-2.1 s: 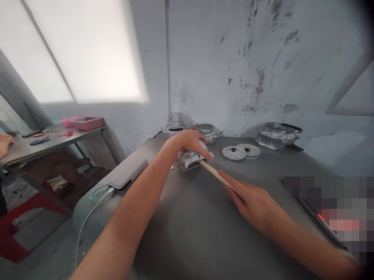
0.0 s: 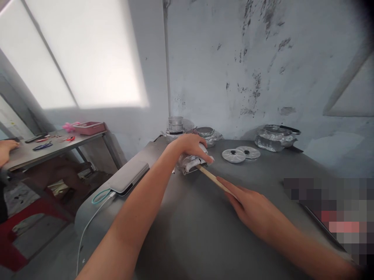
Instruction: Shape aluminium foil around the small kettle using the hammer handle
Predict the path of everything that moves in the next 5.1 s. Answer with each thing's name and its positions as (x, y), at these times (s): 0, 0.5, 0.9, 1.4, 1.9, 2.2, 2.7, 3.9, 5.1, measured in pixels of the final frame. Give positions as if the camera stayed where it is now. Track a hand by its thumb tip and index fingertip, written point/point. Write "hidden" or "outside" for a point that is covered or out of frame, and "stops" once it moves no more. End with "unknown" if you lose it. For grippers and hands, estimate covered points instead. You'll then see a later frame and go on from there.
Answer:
wooden-handled hammer: (223, 187) (222, 189) (219, 188) (221, 186) (220, 185) (221, 182) (221, 185) (212, 199) (213, 199)
left hand: (212, 162)/(208, 149) (212, 162)/(208, 148) (209, 158)/(204, 146) (212, 157)/(204, 147) (210, 157)/(206, 149) (209, 157)/(204, 149) (211, 157)/(205, 148) (209, 147)/(203, 144) (207, 148)/(203, 146)
right hand: (228, 195)/(217, 179) (226, 196)/(215, 180) (227, 195)/(218, 191) (233, 195)/(217, 179) (230, 195)/(216, 179) (230, 193)/(218, 176) (228, 194)/(217, 178) (202, 193)/(207, 201) (204, 192)/(211, 207)

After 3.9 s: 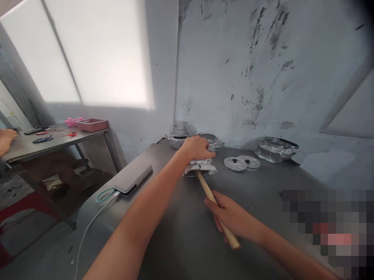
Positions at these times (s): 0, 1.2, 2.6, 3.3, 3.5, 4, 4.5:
left hand: (214, 154)/(208, 151) (211, 154)/(207, 153) (212, 154)/(207, 152) (223, 162)/(211, 153) (227, 159)/(213, 154) (210, 179)/(217, 153) (210, 175)/(208, 148)
right hand: (206, 198)/(211, 207) (208, 198)/(215, 212) (210, 199)/(203, 186) (214, 199)/(205, 186) (215, 196)/(207, 186) (217, 196)/(210, 186) (214, 196)/(222, 211)

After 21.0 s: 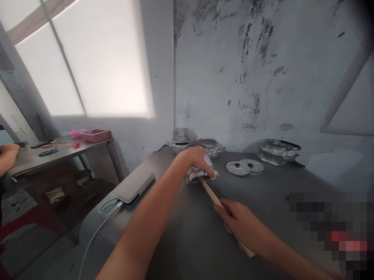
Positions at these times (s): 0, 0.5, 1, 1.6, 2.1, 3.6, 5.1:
wooden-handled hammer: (223, 211) (229, 211) (238, 217) (235, 221) (235, 209) (229, 211) (236, 189)
left hand: (214, 178)/(206, 154) (217, 178)/(209, 155) (223, 183)/(214, 155) (222, 180)/(213, 154) (222, 181)/(212, 154) (222, 180)/(213, 155) (214, 170)/(202, 147)
right hand: (216, 204)/(223, 220) (218, 203)/(220, 210) (220, 208)/(226, 212) (221, 206)/(228, 220) (226, 203)/(228, 215) (226, 211)/(214, 191) (233, 192)/(247, 201)

